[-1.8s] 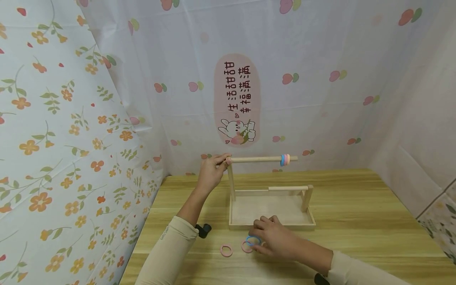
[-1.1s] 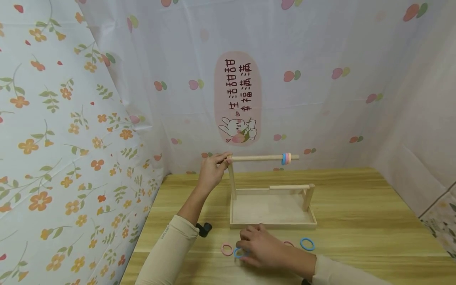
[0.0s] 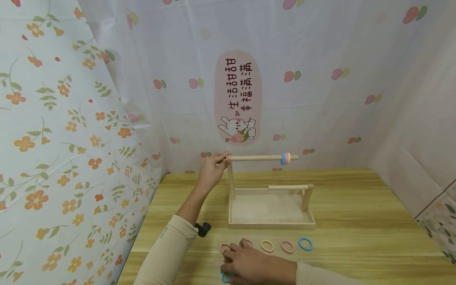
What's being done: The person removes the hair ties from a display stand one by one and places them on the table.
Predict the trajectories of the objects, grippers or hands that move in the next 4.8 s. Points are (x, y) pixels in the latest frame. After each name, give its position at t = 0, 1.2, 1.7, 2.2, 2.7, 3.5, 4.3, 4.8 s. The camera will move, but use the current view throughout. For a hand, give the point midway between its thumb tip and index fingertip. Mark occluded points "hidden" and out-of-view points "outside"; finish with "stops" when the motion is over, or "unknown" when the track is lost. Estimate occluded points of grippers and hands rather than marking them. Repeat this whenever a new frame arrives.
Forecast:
right hand: (227, 281) (222, 282) (225, 272) (236, 246) (251, 223) (268, 200) (285, 186) (296, 178)

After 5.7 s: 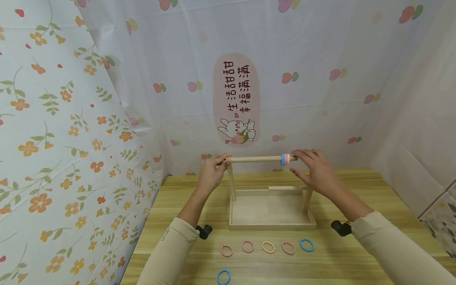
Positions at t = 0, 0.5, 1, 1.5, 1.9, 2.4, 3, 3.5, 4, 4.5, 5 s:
peach hair tie: (289, 158) (288, 159) (293, 158) (298, 158) (297, 160) (295, 167) (282, 185) (277, 199) (271, 212) (264, 227) (258, 241)
right hand: (295, 162) (290, 160) (295, 159) (300, 159) (300, 162) (296, 169) (283, 187) (275, 202) (270, 216) (262, 230) (258, 245)

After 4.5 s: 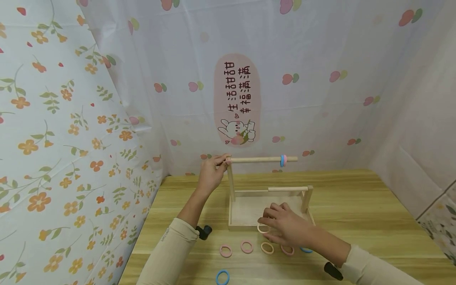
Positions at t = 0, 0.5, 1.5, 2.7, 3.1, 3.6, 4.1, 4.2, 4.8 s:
peach hair tie: (264, 227) (258, 242) (248, 267) (243, 271) stops
right hand: (261, 231) (257, 246) (246, 272) (242, 277) (245, 264) (256, 241) (264, 222) (265, 218) (279, 194)

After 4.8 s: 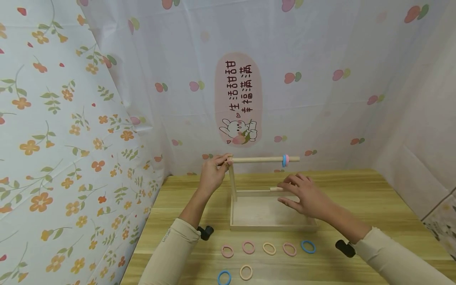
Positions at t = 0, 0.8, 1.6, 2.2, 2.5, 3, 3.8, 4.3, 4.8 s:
pink hair tie: (288, 160) (288, 160) (288, 160) (288, 160) (288, 159) (295, 160) (307, 164) (305, 172) (297, 190)
right hand: (280, 195) (301, 174) (295, 163) (289, 163) (290, 161) (297, 161) (310, 166) (307, 174) (296, 192)

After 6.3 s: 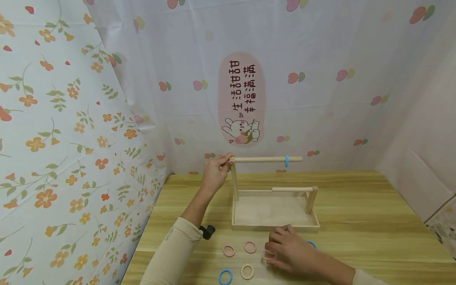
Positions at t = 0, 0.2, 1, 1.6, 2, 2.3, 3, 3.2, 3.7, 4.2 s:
pink hair tie: (269, 256) (267, 264) (267, 271) stops
right hand: (268, 258) (266, 266) (265, 276) (268, 264) (273, 236) (282, 209) (304, 166) (300, 163) (294, 163) (290, 163)

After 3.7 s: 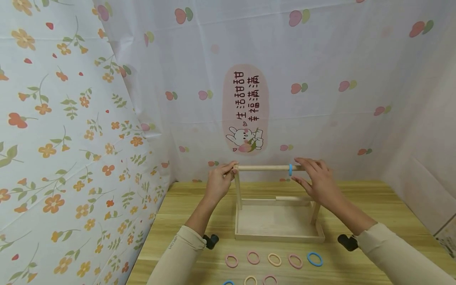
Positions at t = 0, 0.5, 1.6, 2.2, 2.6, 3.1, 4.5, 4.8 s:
blue hair tie: (291, 169) (291, 169) (295, 168) (304, 168) (309, 169) (312, 175) (295, 209) (294, 217)
right hand: (298, 171) (293, 171) (297, 170) (305, 169) (310, 171) (312, 175) (294, 210) (290, 220)

